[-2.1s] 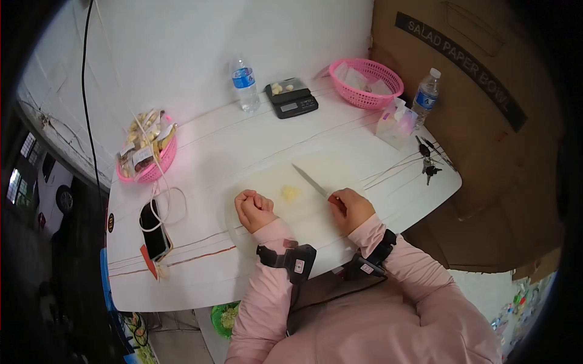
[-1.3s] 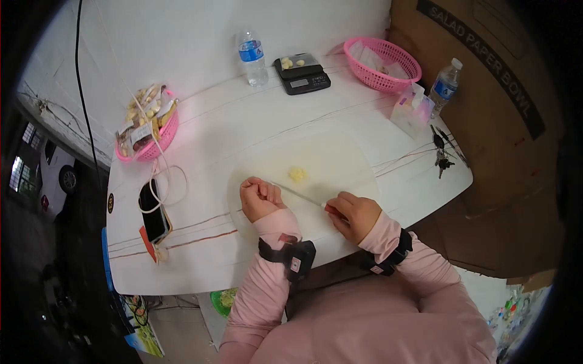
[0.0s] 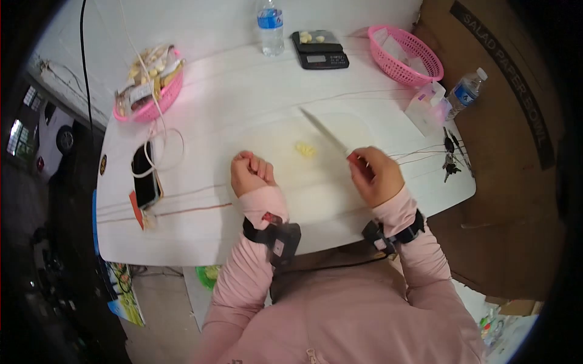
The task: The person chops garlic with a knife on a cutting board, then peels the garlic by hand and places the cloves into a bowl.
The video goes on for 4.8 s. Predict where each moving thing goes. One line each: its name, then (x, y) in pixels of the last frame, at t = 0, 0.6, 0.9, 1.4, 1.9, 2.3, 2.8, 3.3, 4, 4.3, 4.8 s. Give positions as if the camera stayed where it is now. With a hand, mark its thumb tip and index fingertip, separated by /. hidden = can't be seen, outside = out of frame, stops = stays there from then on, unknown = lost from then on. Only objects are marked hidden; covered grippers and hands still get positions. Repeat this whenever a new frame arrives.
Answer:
red-handled knife: (339, 145) (330, 150) (329, 154) (325, 157) (328, 154) (328, 155) (326, 158) (325, 160) stops
left hand: (247, 159)/(247, 156) (296, 156)/(297, 145) (296, 153)/(297, 145) (289, 150)/(286, 142) (289, 151)/(285, 140) (290, 151)/(285, 140) (291, 152)/(288, 142) stops
right hand: (354, 166)/(355, 157) (348, 165)/(341, 152) (347, 168)/(341, 157) (344, 170)/(336, 160) (346, 167)/(338, 157) (348, 171)/(340, 159) (345, 173)/(337, 161) (344, 173)/(336, 160) (338, 182)/(329, 163) (339, 180)/(331, 164) (341, 178)/(332, 164)

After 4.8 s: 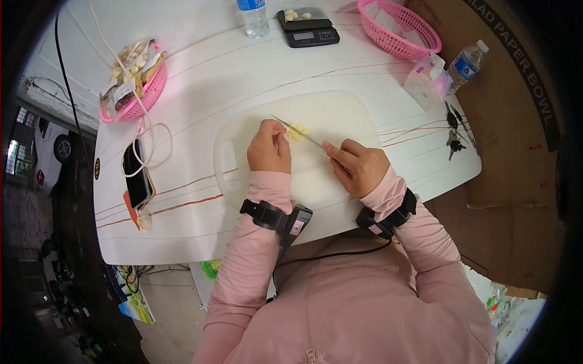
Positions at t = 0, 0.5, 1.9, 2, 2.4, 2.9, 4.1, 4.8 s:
red-handled knife: (315, 143) (310, 145) (317, 141) (317, 141) (316, 139) (317, 140) (326, 136) (332, 136)
left hand: (277, 136)/(278, 128) (277, 136)/(281, 129) (285, 136)/(293, 128) (287, 139)/(297, 132) (289, 141)/(299, 134) (286, 139)/(294, 132) (278, 132)/(274, 129) (288, 131)/(283, 134)
right hand: (337, 160)/(326, 145) (332, 165)/(319, 147) (336, 160)/(327, 142) (336, 161)/(328, 142) (335, 158)/(326, 140) (336, 159)/(329, 140) (345, 155)/(337, 138) (348, 156)/(343, 136)

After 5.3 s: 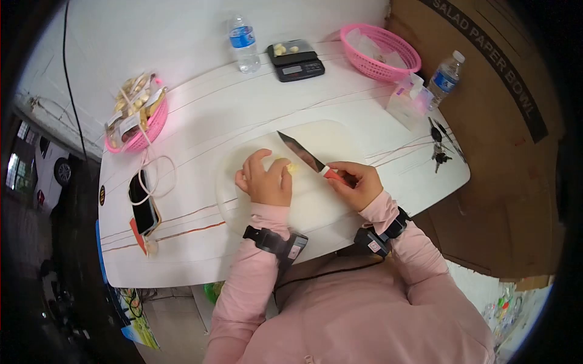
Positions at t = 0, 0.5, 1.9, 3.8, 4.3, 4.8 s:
red-handled knife: (317, 165) (323, 162) (305, 153) hidden (316, 156) (321, 146)
left hand: (283, 171)/(286, 161) (290, 163)/(280, 157) (273, 154)/(273, 149) unknown
right hand: (331, 182)/(328, 167) (337, 176)/(333, 160) (329, 161)/(321, 151) unknown

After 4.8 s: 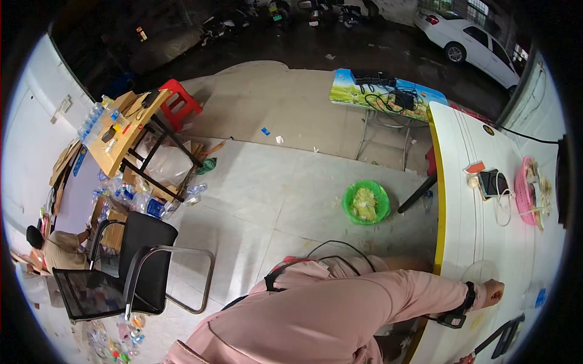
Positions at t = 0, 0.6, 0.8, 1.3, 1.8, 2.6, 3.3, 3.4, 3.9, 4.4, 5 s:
left hand: (495, 301)/(495, 298) (498, 301)/(497, 301) (497, 298)/(503, 294) (502, 288)/(504, 285) (503, 279)/(500, 285) (502, 282)/(498, 287) (502, 285)/(498, 290) (501, 286)/(497, 291) (489, 302)/(493, 305) (488, 303)/(493, 306) (485, 309)/(488, 315)

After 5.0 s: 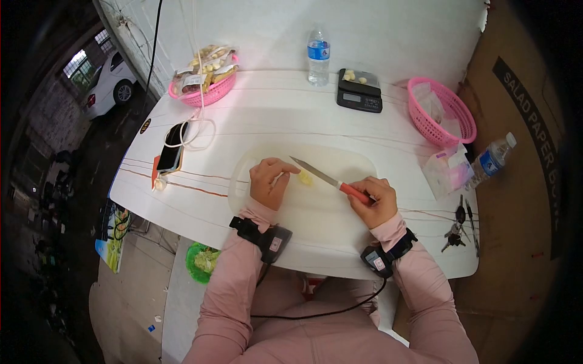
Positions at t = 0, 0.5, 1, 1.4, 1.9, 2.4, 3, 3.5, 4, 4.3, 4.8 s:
red-handled knife: (333, 182) (334, 182) (333, 182) (333, 182) (333, 182) (333, 181) (336, 180) (340, 178) (341, 173) (340, 179) (340, 179)
left hand: (282, 176)/(292, 166) (281, 174)/(292, 166) (283, 174)/(293, 167) (284, 176)/(292, 170) (282, 174)/(291, 168) (286, 175)/(294, 171) (283, 173)/(287, 169) (278, 168)/(281, 163) (275, 161)/(276, 169) (260, 161)/(263, 159) (175, 186)/(175, 179)

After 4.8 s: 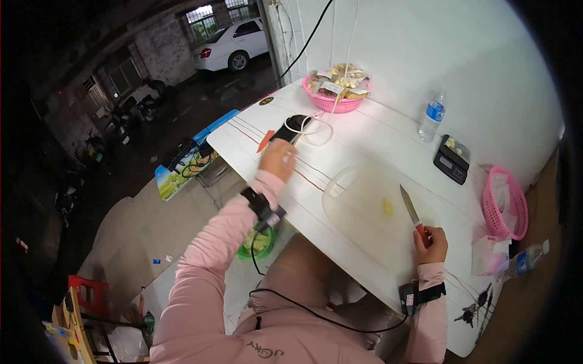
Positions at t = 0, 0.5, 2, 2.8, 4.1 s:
unpeeled garlic bulb piece: hidden hidden (283, 228) (274, 229) (271, 235)
left hand: (290, 160)/(294, 155) (269, 153)/(269, 144) (268, 223)/(283, 218) (262, 229)/(265, 223) (267, 235)/(270, 229)
right hand: (416, 234)/(424, 229) (419, 233)/(430, 227) (403, 229)/(410, 217) (269, 241)/(269, 224) (270, 244)/(274, 227)

